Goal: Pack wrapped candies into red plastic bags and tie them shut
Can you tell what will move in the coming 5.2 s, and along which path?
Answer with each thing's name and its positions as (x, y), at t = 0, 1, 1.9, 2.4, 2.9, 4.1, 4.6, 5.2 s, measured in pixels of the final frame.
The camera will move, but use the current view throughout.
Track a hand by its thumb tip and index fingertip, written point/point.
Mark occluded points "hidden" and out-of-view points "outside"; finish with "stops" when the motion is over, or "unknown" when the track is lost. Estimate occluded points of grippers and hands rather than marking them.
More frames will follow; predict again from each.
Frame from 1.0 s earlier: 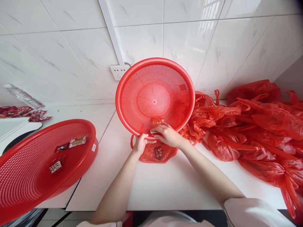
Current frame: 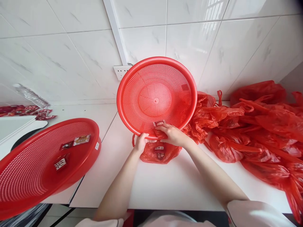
red plastic colander basket: (157, 98) (138, 95) (146, 97) (139, 93) (164, 83) outside (14, 175) (27, 153)
red colander basket with white sticker: (48, 164) (48, 164) (48, 164) (48, 164) (26, 174) hidden hidden (115, 115)
small bunch of wrapped candies: (159, 124) (148, 119) (158, 133) (157, 144) stops
left hand: (149, 134)/(149, 134) (140, 130)/(143, 128) (143, 131)/(145, 130) (141, 127)/(144, 127) (85, 173)/(57, 179) unknown
right hand: (161, 140)/(154, 128) (156, 137)/(152, 138) (160, 133)/(158, 137) (164, 127)/(164, 119) (185, 114)/(192, 106) (93, 190)/(92, 173) (69, 170)/(69, 153) (161, 146)/(159, 142)

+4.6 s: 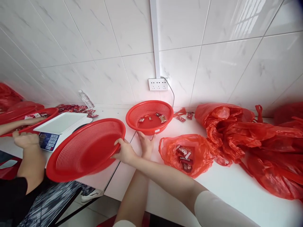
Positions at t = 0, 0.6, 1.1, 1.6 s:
red plastic colander basket: (88, 151) (96, 137) stops
open red plastic bag: (186, 155) (186, 155) (189, 153) (220, 151)
right hand: (111, 158)/(113, 144) (192, 154)/(188, 149) (214, 148)/(213, 139) (243, 114)/(230, 107)

